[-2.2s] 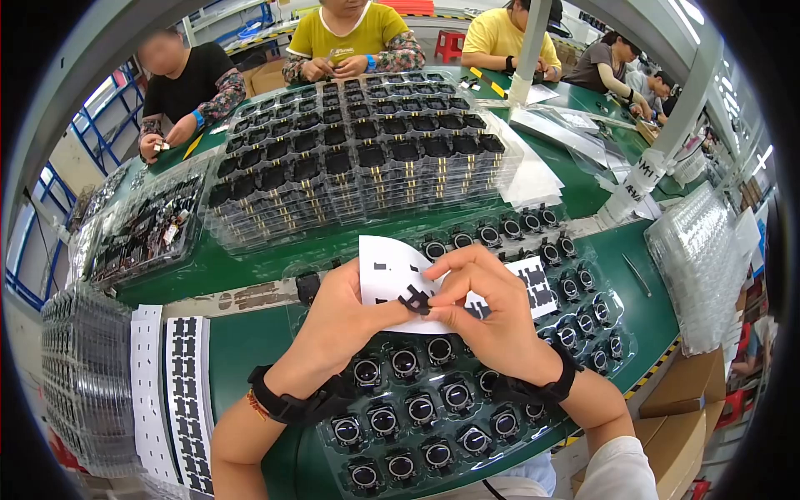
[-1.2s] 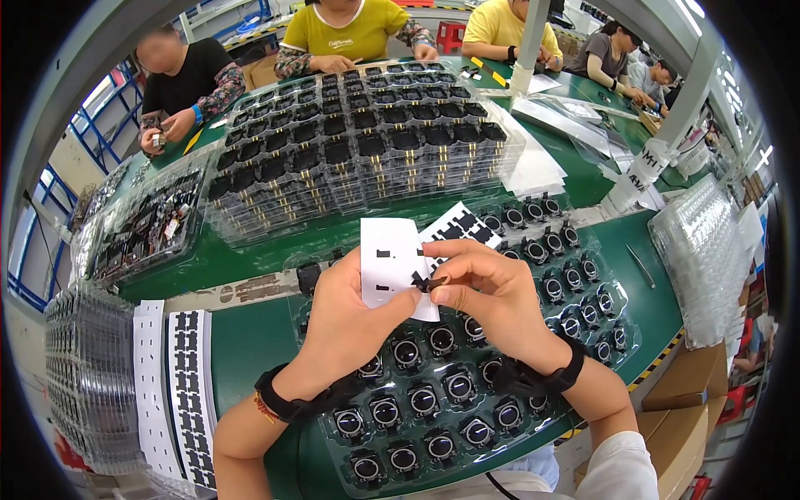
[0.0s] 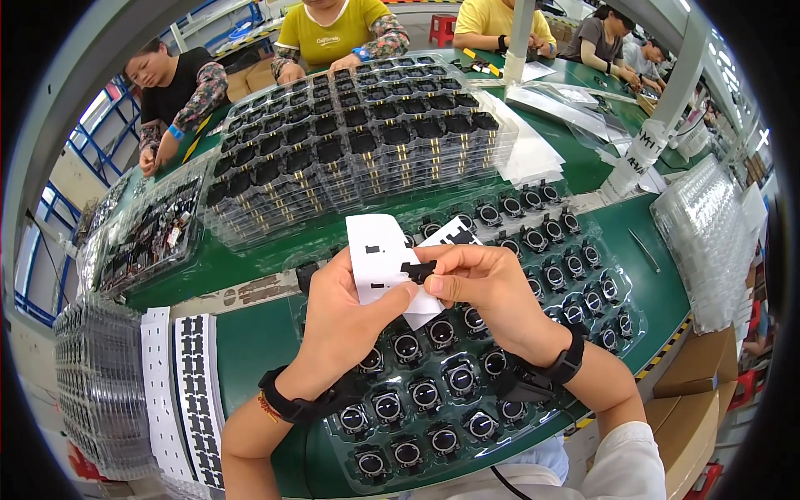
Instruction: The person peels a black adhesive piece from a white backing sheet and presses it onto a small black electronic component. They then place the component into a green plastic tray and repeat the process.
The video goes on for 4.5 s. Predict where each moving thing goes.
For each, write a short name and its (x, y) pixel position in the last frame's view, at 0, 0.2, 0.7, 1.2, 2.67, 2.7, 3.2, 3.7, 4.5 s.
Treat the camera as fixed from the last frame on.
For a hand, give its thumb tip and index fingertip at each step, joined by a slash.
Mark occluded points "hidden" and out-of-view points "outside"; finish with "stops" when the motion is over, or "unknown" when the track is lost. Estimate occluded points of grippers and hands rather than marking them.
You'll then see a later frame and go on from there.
white backing sheet with black adhesive pieces: (402, 254) (402, 254) (401, 253) (409, 343) (413, 371) stops
black adhesive piece: (419, 270) (418, 270) (421, 267) (463, 214) (418, 236) (417, 236) (413, 238) (416, 233) (409, 244)
black adhesive piece: hidden hidden hidden (477, 363) (454, 369) stops
small black electronic component: hidden hidden hidden hidden (356, 241) (359, 241) (400, 239) (399, 237) (405, 246)
left hand: (411, 284)/(401, 254) (411, 285)/(401, 254) (410, 284)/(399, 253) (332, 306)/(331, 261) (362, 268)/(357, 229) (365, 269)/(362, 228) (391, 261)/(394, 215) (389, 259)/(387, 216) (403, 263)/(398, 229)
right hand: (430, 285)/(428, 279) (430, 283)/(428, 280) (432, 276)/(427, 285) (472, 219)/(468, 213) (431, 247)/(434, 242) (431, 248)/(433, 242) (432, 246)/(434, 242) (439, 242)/(440, 240) (431, 257)/(434, 254)

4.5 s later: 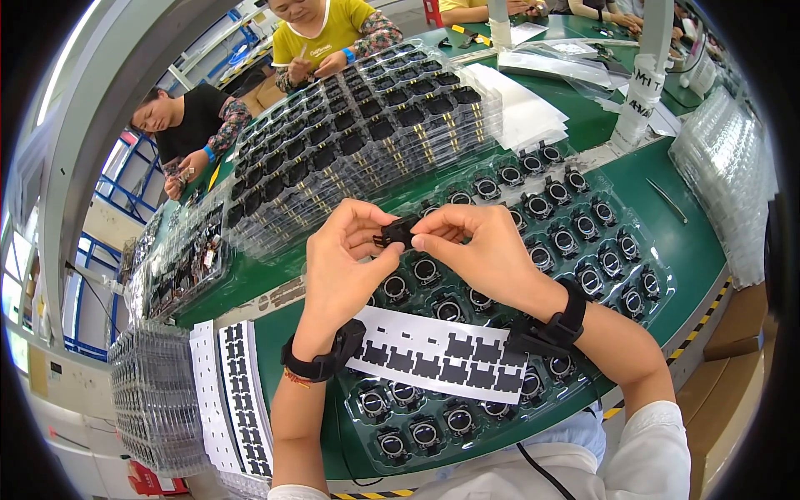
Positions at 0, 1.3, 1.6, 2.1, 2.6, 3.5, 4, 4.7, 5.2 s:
white backing sheet with black adhesive pieces: (420, 352) (416, 349) (416, 344) (375, 169) (375, 199) (333, 190) (350, 203) (497, 302) (497, 302)
black adhesive piece: (400, 231) (332, 230) (343, 251) (348, 256) hidden hidden hidden hidden hidden
black adhesive piece: (460, 347) hidden hidden hidden hidden (421, 221) (432, 209) (425, 201) (425, 205)
small black electronic component: (396, 234) (332, 232) (343, 252) (348, 258) hidden hidden hidden hidden hidden
left hand: (397, 249)/(387, 219) (337, 231)/(336, 208) (334, 248)/(331, 232) (340, 250)/(337, 241) (398, 238)/(396, 210) (402, 232)/(396, 206) (396, 231)/(388, 205) (366, 253)/(384, 233) (371, 252)/(377, 233)
right hand: (422, 240)/(427, 237) (437, 345)/(442, 315) (447, 338)/(438, 310) (452, 195)/(450, 196) (446, 202)/(444, 198) (426, 237)/(431, 229) (440, 207)/(435, 209) (445, 201)/(434, 169) (438, 207)/(433, 198)

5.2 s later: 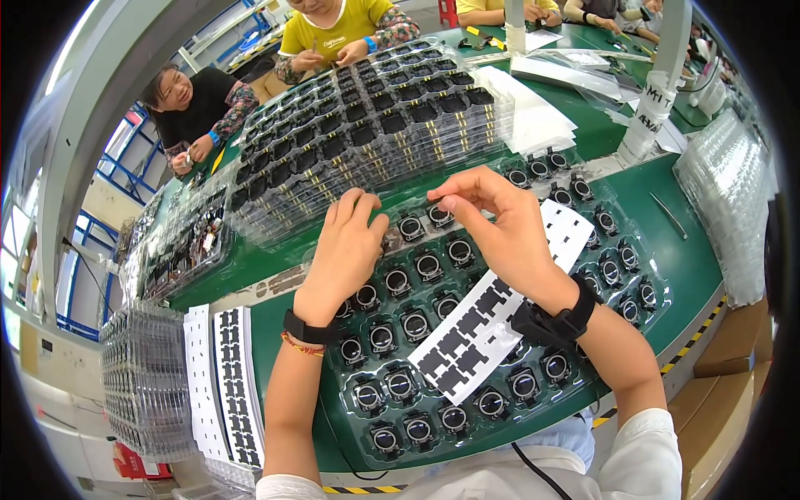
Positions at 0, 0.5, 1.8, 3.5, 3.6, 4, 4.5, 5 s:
white backing sheet with black adhesive pieces: (500, 304) (500, 304) (500, 304) (500, 304) (500, 304) (500, 301) (473, 274) (469, 247)
black adhesive piece: (436, 200) (424, 204) (409, 233) (381, 240) (382, 238) (382, 238) (382, 238) hidden
black adhesive piece: (471, 361) (471, 361) (471, 361) (471, 361) (471, 361) (468, 357) (408, 286) (406, 254)
black adhesive piece: (451, 380) (451, 380) (451, 380) (451, 380) (451, 380) (448, 375) (379, 288) (373, 254)
small black electronic component: (379, 236) (386, 233) (409, 235) (381, 240) stops
left hand: (375, 245)/(382, 226) (399, 248)/(387, 229) (423, 261)/(421, 209) (375, 232)/(359, 228) (372, 228)/(356, 223) (363, 235)/(357, 223) (351, 245)/(351, 233) (353, 243)/(356, 237)
right hand: (448, 204)/(443, 194) (446, 207)/(445, 194) (435, 235)/(430, 222) (466, 320)/(451, 303) unknown

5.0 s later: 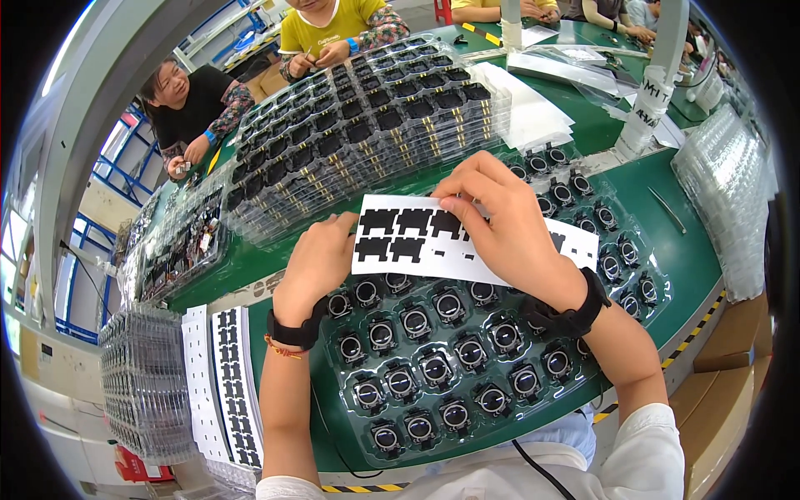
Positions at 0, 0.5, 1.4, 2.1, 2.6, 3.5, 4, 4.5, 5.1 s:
white backing sheet with black adhesive pieces: (469, 241) (479, 153) (343, 177) (327, 185) (317, 175) (318, 174) (387, 186) (487, 343) (487, 343)
black adhesive piece: (405, 249) (468, 67) (429, 189) (434, 210) (436, 208) (449, 213) (489, 144) (598, 181) (525, 204)
black adhesive piece: (371, 249) (480, 21) (467, 204) hidden hidden hidden (456, 276) (384, 380) (384, 380)
left hand: (351, 240)/(355, 234) (400, 285)/(405, 258) (363, 205)/(367, 185) (412, 226)/(403, 192) (412, 229)/(406, 201) (407, 224)/(403, 202) (425, 244)/(414, 210) (409, 304)/(399, 279) (365, 223)/(347, 220)
right hand: (456, 200)/(448, 196) (529, 120)/(528, 115) (452, 194)/(450, 175) (435, 234)/(444, 213) (436, 233)/(446, 215) (440, 226)/(445, 218) (497, 161)/(497, 158) (607, 186)/(604, 159) (531, 199)/(530, 193)

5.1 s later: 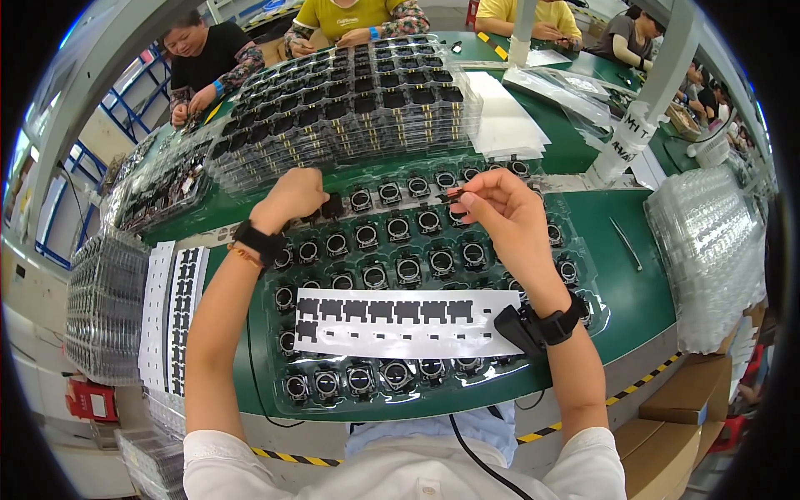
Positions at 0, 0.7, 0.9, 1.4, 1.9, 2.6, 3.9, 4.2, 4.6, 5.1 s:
black adhesive piece: (452, 195) (451, 203) (450, 205) (444, 208) (443, 208) hidden (444, 212) (448, 201) (433, 203) (432, 213)
small black electronic component: (360, 199) (360, 199) (360, 199) (360, 199) (360, 199) (360, 199) (363, 197) (369, 181) (426, 206) (430, 214)
left hand: (327, 194)/(312, 188) (307, 208)/(302, 198) (302, 206)/(300, 197) (306, 207)/(298, 198) (302, 221)/(290, 212) (297, 229)/(293, 224) (367, 195)/(349, 184) (373, 195)/(358, 177) (419, 229)/(420, 189) (424, 236)/(427, 195)

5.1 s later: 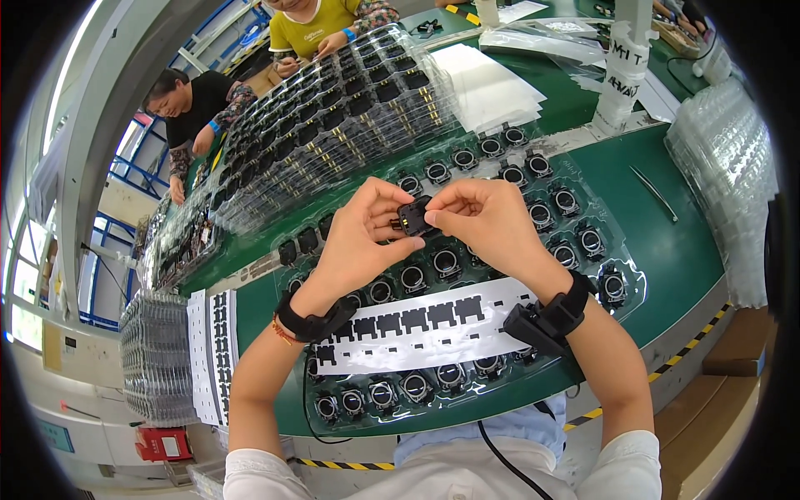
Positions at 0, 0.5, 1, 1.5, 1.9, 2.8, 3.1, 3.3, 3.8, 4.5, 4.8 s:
white backing sheet with black adhesive pieces: (428, 329) (428, 329) (423, 323) (402, 300) (444, 150) (344, 172) (357, 181) (350, 183) (356, 180) (339, 183) (327, 235)
black adhesive piece: (416, 215) (373, 201) (357, 209) (355, 215) hidden hidden hidden hidden hidden hidden hidden
black adhesive piece: (325, 355) (325, 355) (325, 343) (299, 317) (570, 75) (436, 171) (428, 187) (422, 194) (425, 200) (429, 200) (439, 183)
small black electronic component: (414, 217) (374, 203) (357, 210) (355, 215) hidden hidden hidden hidden hidden hidden hidden
left hand: (416, 240)/(407, 198) (379, 205)/(367, 183) (356, 204)/(345, 193) (350, 203)/(339, 193) (291, 186)/(378, 186) (324, 188)/(335, 169) (397, 202)/(393, 176) (409, 212)/(401, 183) (410, 219)/(401, 190) (388, 223)/(390, 207) (344, 281)/(358, 292)
right hand: (434, 216)/(434, 213) (435, 245)/(437, 221) (456, 311)/(437, 279) (438, 279)/(430, 266) (444, 190)/(433, 177) (447, 190)/(452, 176) (439, 208)/(449, 176) (430, 214)/(432, 190) (431, 219)/(434, 209) (442, 198)/(436, 198) (454, 192)/(449, 184)

